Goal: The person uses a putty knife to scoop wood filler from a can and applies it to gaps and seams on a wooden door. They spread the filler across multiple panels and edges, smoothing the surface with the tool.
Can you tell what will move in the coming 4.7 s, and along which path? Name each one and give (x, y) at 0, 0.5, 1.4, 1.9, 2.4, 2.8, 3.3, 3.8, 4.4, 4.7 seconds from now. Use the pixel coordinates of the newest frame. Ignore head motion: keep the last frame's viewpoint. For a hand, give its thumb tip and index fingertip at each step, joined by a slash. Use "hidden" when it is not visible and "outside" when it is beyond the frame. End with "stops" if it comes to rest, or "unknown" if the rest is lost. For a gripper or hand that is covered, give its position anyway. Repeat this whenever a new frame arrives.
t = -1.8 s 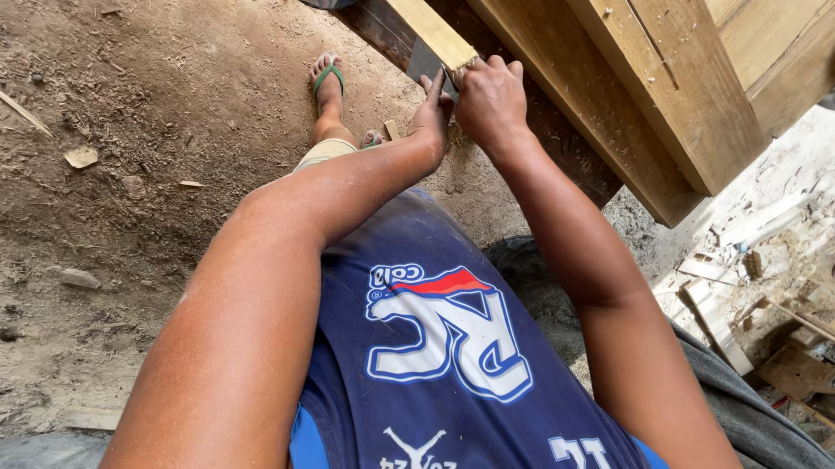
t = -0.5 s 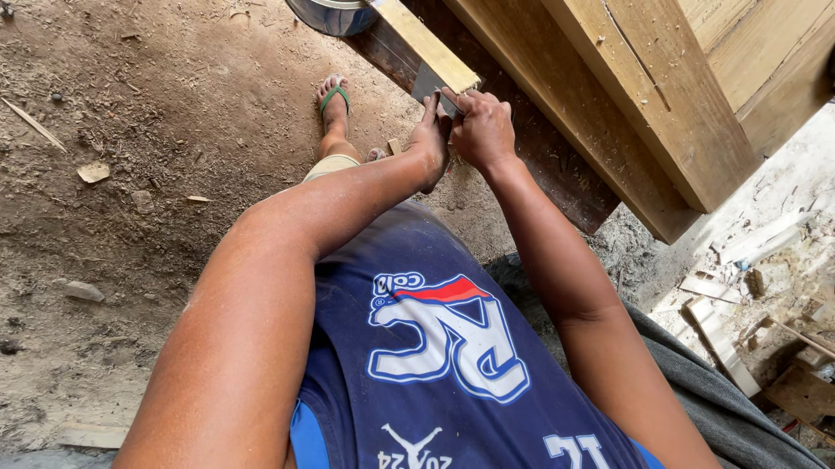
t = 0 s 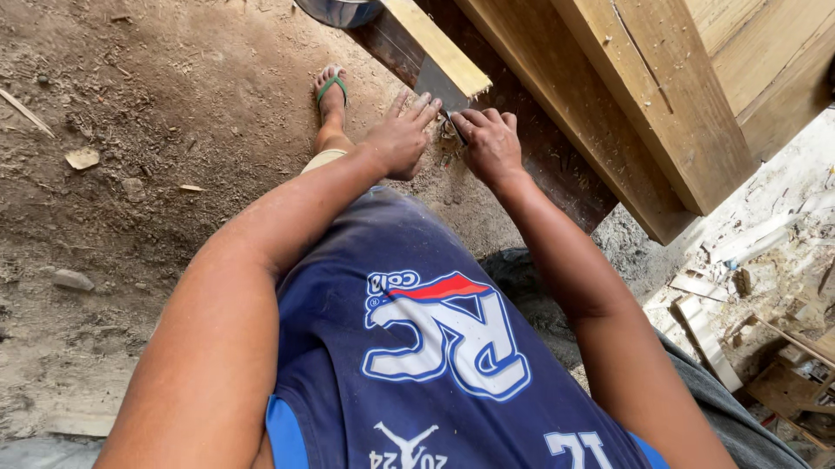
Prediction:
gray metal putty blade: (441, 87) (425, 76) (460, 76) (469, 77) (471, 84) (472, 89) (455, 102) (455, 70) (443, 72) (443, 65)
gray metal putty blade: (455, 128) (432, 87) (436, 114) (446, 108) (455, 71) (451, 108) (449, 125) (525, 89) (499, 118) (453, 109)
left hand: (414, 160)/(416, 137) (414, 100)/(413, 91) (437, 118)/(438, 135) (435, 86)/(429, 112) (429, 116)/(427, 116) (438, 114)/(435, 113) (420, 116)/(414, 134) (420, 88)/(422, 84) (445, 117)/(449, 89) (433, 93)/(428, 37)
right hand: (469, 132)/(453, 117) (446, 85)/(440, 78) (444, 116)/(441, 93) (461, 109)/(465, 105) (464, 86)/(459, 57) (452, 120)/(457, 96) (461, 138)/(458, 105) (516, 102)/(527, 66) (504, 131)/(499, 100) (465, 140)/(456, 108)

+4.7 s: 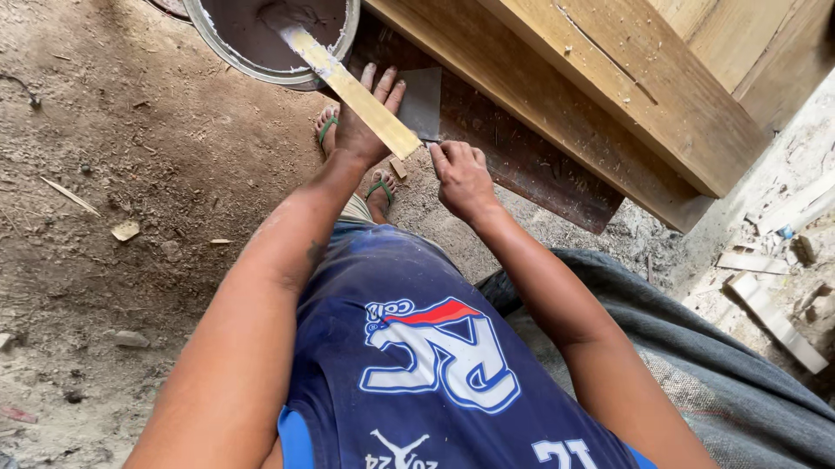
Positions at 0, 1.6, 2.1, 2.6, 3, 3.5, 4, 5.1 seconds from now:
gray metal putty blade: (417, 103) hidden hidden (414, 123) (491, 214) (543, 281) (446, 265) (409, 366)
gray metal putty blade: (432, 143) hidden (414, 142) (482, 186) (547, 230) (598, 255) (456, 320) outside
left hand: (413, 131)/(399, 81) (390, 167)/(393, 144) (418, 146)/(419, 156) (410, 122)/(404, 136) (479, 207)/(484, 172) (557, 249)/(550, 238) (445, 234)/(452, 223) (404, 336)/(405, 323)

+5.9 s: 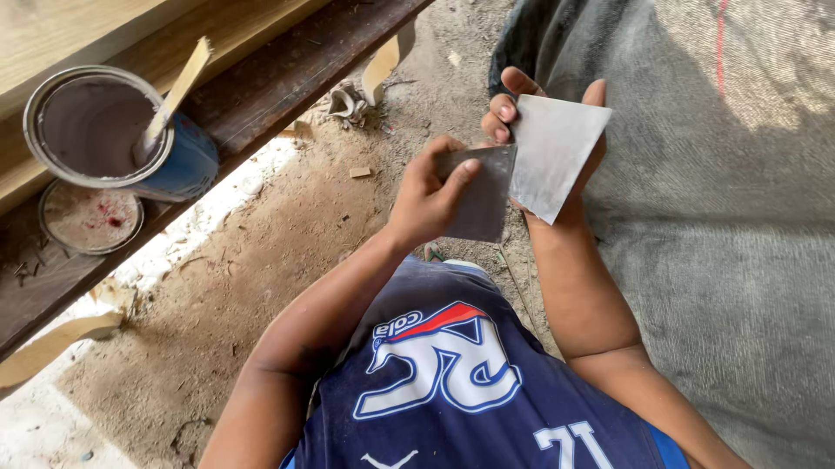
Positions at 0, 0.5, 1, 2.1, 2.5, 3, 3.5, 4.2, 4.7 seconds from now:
gray metal putty blade: (475, 191) (446, 131) (436, 188) (462, 170) (395, 136) (460, 126) (493, 169) (604, 121) (556, 141)
gray metal putty blade: (555, 152) (480, 217) (494, 172) (509, 171) (482, 176) (490, 173) (647, 91) (591, 167) (671, 151)
left hand: (474, 162)/(467, 162) (420, 107)/(421, 109) (434, 149)/(430, 151) (442, 138)/(442, 142) (363, 113)/(374, 107) (440, 111)/(451, 100) (497, 149)/(491, 142) (600, 131)/(591, 133) (554, 138)/(554, 128)
right hand: (608, 85)/(516, 84) (501, 144)/(444, 148) (568, 120)/(512, 123) (531, 123)/(476, 93) (486, 154)/(477, 158) (496, 178)/(494, 163) (652, 96)/(649, 69) (608, 154)/(590, 144) (673, 108)/(654, 113)

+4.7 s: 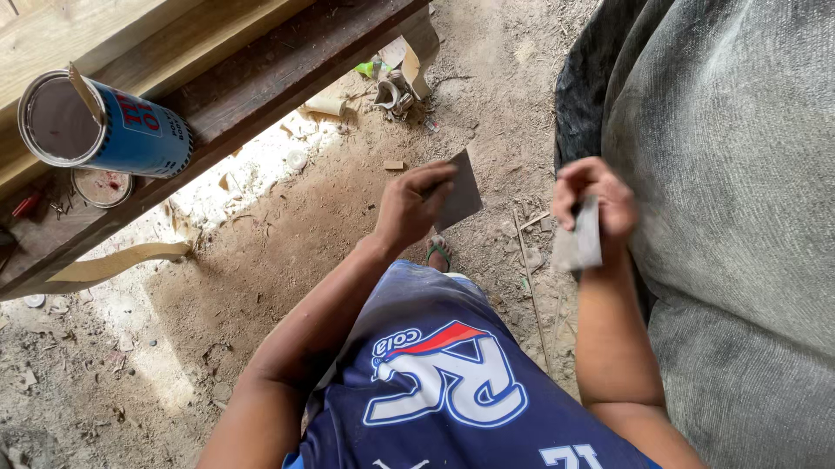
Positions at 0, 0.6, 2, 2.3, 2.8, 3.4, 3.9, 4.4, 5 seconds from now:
gray metal putty blade: (455, 191) (472, 209) (518, 113) (581, 146) (435, 114) (388, 55) outside outside outside
gray metal putty blade: (578, 237) (532, 274) (522, 207) (563, 227) (447, 207) (354, 168) (402, 46) outside outside
left hand: (451, 188)/(458, 176) (470, 154)/(477, 137) (412, 198)/(397, 190) (371, 212)/(369, 200) (330, 137)/(327, 135) (296, 74)/(293, 39) outside outside outside
right hand: (593, 183)/(564, 184) (498, 216)/(496, 232) (535, 152)/(513, 163) (589, 164)/(567, 164) (431, 137)/(446, 157) (341, 114)/(338, 80) (369, 1)/outside outside outside

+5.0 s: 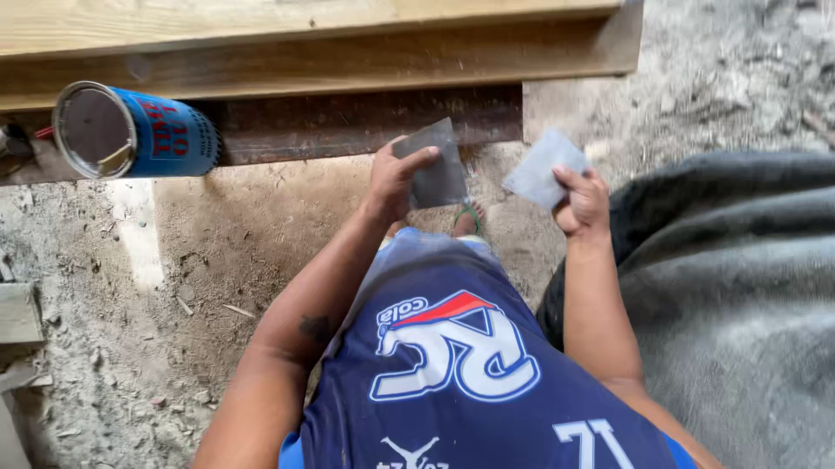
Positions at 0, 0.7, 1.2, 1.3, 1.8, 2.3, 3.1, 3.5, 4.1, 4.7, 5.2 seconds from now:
gray metal putty blade: (433, 164) (475, 165) (519, 166) (517, 165) (537, 154) (510, 140) hidden hidden hidden (543, 160) (597, 126)
gray metal putty blade: (545, 169) (550, 163) (556, 156) (554, 157) (547, 116) (501, 85) (514, 181) (480, 236) (522, 167) (624, 157) (655, 169)
left hand: (433, 154)/(431, 144) (495, 205)/(505, 109) (522, 191)/(518, 110) (532, 196)/(522, 125) (521, 178)/(534, 125) (504, 161)/(506, 127) (468, 125)/(487, 97) (470, 146)/(475, 149) (509, 94)/(526, 58) (519, 121)/(532, 123) (581, 77)/(589, 85)
right hand: (567, 171)/(563, 160) (477, 196)/(480, 167) (530, 175)/(531, 141) (566, 166)/(553, 118) (565, 134)/(537, 67) (527, 75)/(500, 65) (517, 177)/(512, 181) (490, 220)/(499, 216) (508, 169)/(519, 129) (667, 136)/(615, 109) (709, 129)/(652, 103)

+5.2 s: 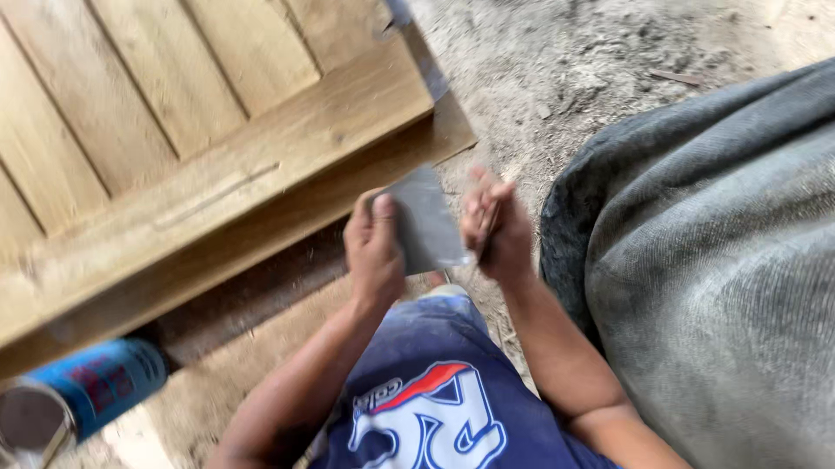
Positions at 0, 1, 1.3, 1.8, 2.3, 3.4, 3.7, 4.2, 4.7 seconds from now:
gray metal putty blade: (424, 221) (387, 280) (324, 247) (221, 266) (148, 357) (203, 436) outside outside (231, 399)
gray metal putty blade: (488, 231) (392, 143) (362, 279) (288, 287) hidden (219, 437) (242, 434) (274, 429) (232, 360)
left hand: (385, 197)/(400, 193) (361, 277)/(356, 254) (324, 250)/(307, 225) (185, 297)/(221, 221) (85, 386)/(133, 300) (173, 414)/(193, 405) (111, 463)/(140, 448) (70, 462)/(94, 443) (230, 418)/(236, 408)
right hand: (503, 186)/(457, 179) (397, 170)/(380, 139) (363, 274)/(347, 251) (273, 288)/(252, 273) (165, 354)/(138, 346) (203, 416)/(188, 385) (222, 414)/(232, 370) (260, 402)/(266, 392) (222, 362)/(223, 333)

